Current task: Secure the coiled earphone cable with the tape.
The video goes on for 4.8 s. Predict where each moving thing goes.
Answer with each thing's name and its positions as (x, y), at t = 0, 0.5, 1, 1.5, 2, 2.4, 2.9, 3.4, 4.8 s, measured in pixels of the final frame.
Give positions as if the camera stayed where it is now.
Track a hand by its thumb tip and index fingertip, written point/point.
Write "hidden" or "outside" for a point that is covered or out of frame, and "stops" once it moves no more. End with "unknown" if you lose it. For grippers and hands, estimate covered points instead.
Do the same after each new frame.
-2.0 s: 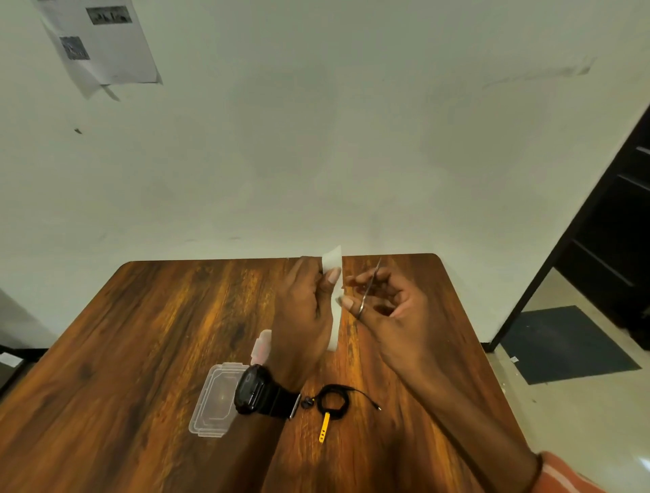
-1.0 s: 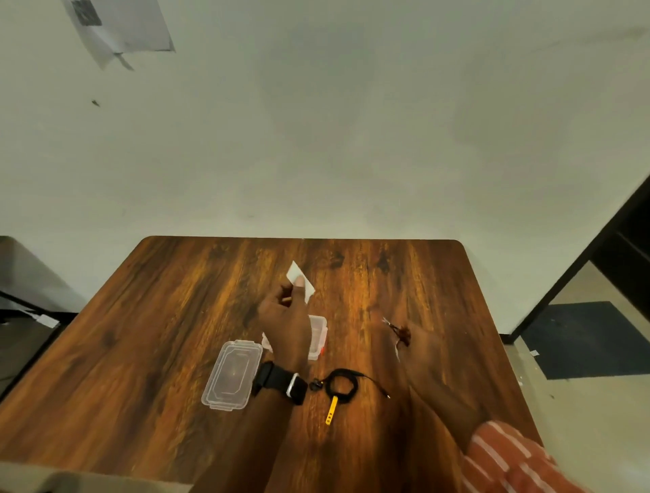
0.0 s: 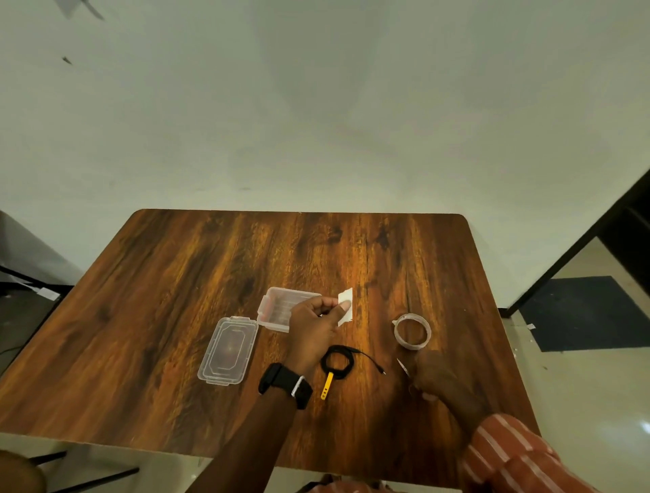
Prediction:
white piece of tape: (345, 305) (355, 317) (403, 342) (407, 368) (392, 344) (373, 334) (374, 335) (385, 318) (343, 316)
coiled black earphone cable with yellow tie: (338, 361) (338, 361) (338, 361) (343, 361) (343, 353) (348, 358) (356, 361) (345, 351) (341, 332)
left hand: (346, 303)/(344, 306) (359, 318)/(350, 318) (341, 358)/(334, 348) (339, 353)/(334, 340) (344, 358)/(347, 345) (352, 346)/(351, 355) (348, 337)/(358, 348) (348, 319)/(354, 333) (346, 326)/(350, 317)
right hand: (407, 373)/(409, 357) (356, 314)/(355, 312) (406, 340)/(407, 342) (411, 365)/(410, 367) (396, 340)/(393, 343) (378, 334)/(370, 338) (370, 353)/(352, 346) (394, 316)/(389, 320) (355, 319)/(349, 304)

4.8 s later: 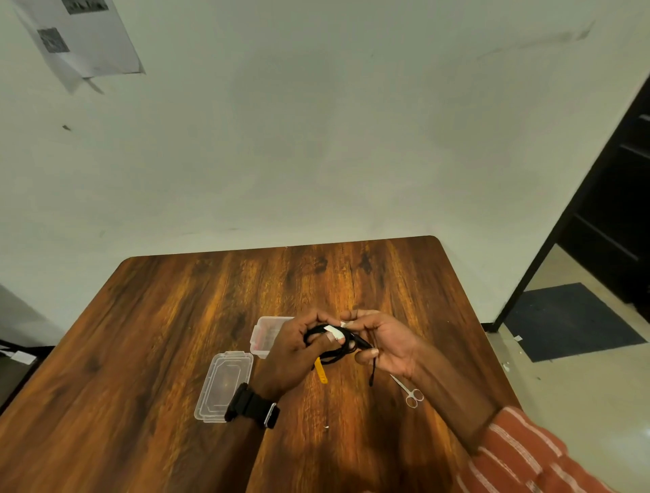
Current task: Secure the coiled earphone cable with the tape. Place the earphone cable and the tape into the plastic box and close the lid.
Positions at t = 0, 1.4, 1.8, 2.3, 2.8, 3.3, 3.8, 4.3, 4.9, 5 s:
white piece of tape: (334, 331) (316, 320) (282, 294) (296, 335) (313, 343) (324, 343) stops
coiled black earphone cable with yellow tie: (333, 344) (308, 339) (268, 304) (289, 339) (306, 347) (311, 350) stops
clear plastic box with red clips: (274, 335) (274, 335) (274, 335) (289, 333) (294, 336) (300, 333) (308, 344) (311, 348) stops
clear plastic lid: (223, 386) (223, 386) (223, 386) (223, 386) (223, 386) (223, 386) (226, 388) (289, 315) (314, 346) (312, 345)
left hand: (337, 335)/(339, 326) (293, 335)/(303, 329) (255, 297)/(261, 289) (275, 326)/(278, 323) (287, 328)/(292, 331) (281, 332)/(286, 319) (239, 415)/(237, 411) (253, 313)/(257, 316) (281, 337)/(283, 332) (278, 336)/(277, 334)
right hand: (345, 331)/(338, 318) (320, 324)/(317, 321) (279, 296)/(276, 292) (300, 331)/(298, 332) (314, 332)/(314, 333) (320, 336)/(327, 322) (331, 337)/(338, 323) (327, 320)/(331, 304) (341, 351)/(342, 351) (339, 349)/(342, 350)

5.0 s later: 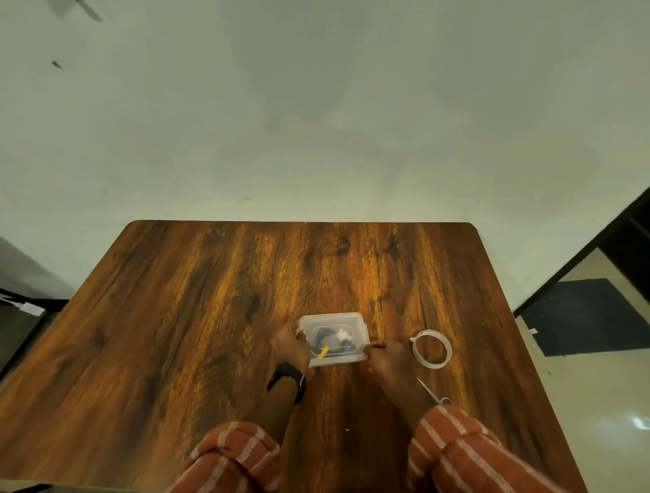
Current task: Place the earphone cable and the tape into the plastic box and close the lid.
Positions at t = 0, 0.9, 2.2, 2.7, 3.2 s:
small metal scissors: (435, 395) (435, 395) (435, 395) (435, 394) (423, 377)
left hand: (299, 330)/(297, 326) (296, 337)/(298, 352) (293, 350)/(295, 343) stops
right hand: (365, 348)/(367, 349) (361, 346)/(364, 340) (394, 368)/(394, 356) (430, 404)/(442, 389) (420, 377)/(424, 386)

